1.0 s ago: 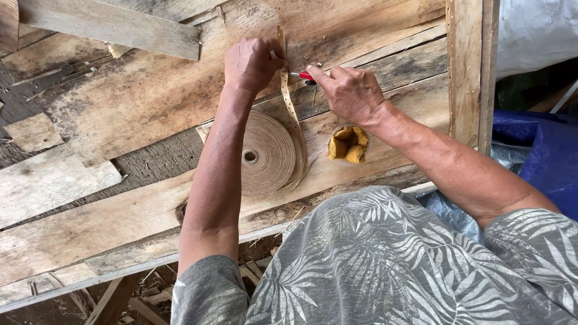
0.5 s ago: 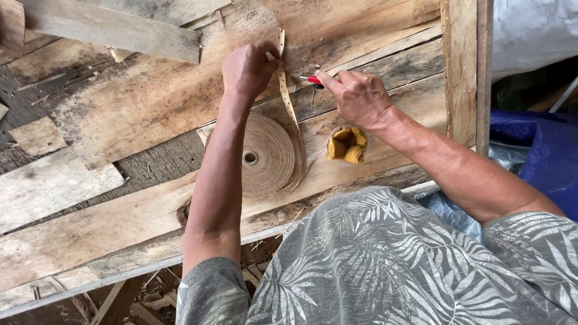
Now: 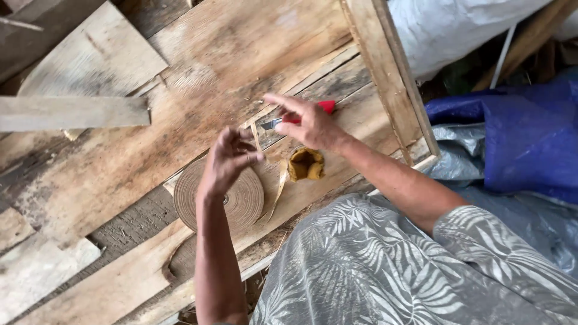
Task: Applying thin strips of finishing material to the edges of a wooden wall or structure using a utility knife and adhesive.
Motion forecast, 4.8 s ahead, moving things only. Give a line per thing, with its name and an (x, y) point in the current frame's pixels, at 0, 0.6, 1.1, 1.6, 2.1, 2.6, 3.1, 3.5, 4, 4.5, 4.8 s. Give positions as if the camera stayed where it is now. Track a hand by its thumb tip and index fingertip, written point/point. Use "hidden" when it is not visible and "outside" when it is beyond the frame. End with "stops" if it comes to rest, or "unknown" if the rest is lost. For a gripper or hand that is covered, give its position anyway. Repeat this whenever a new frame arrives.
perforated brown tape strip: (258, 144) (304, 204) (313, 220) (338, 189) (347, 195) (348, 170) (296, 156) (299, 150) stops
left hand: (267, 161)/(250, 137) (301, 216)/(290, 193) (311, 231)/(304, 203) (329, 223)/(314, 201) (312, 206)/(312, 201) (257, 243)/(246, 230) (292, 187)/(277, 164) (303, 170)/(291, 145) stops
right hand: (277, 129)/(267, 97) (306, 197)/(295, 188) (322, 212)/(321, 210) (369, 197)/(368, 199) (373, 195)/(370, 199) (370, 171)/(365, 167) (308, 160)/(307, 158) (308, 157)/(307, 160) (302, 157)/(300, 145) (305, 156)/(307, 160) (308, 156)/(309, 156)

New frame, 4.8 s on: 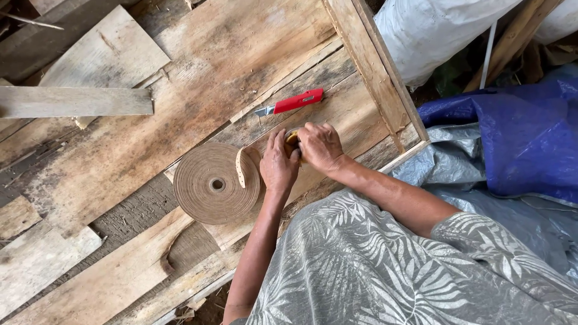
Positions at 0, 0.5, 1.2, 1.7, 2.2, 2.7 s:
perforated brown tape strip: (292, 136) (294, 136) (381, 39) (353, 20) (340, 28) (337, 29)
left hand: (298, 152)/(286, 130) (301, 153)/(282, 128) (338, 33)/(331, 4) (339, 29)/(329, 6) (328, 39)/(331, 10) (324, 32)/(326, 27)
right hand: (302, 143)/(303, 142) (303, 143)/(307, 142) (395, 49)/(400, 49) (365, 32)/(369, 31) (348, 30)/(351, 36) (348, 31)/(352, 39)

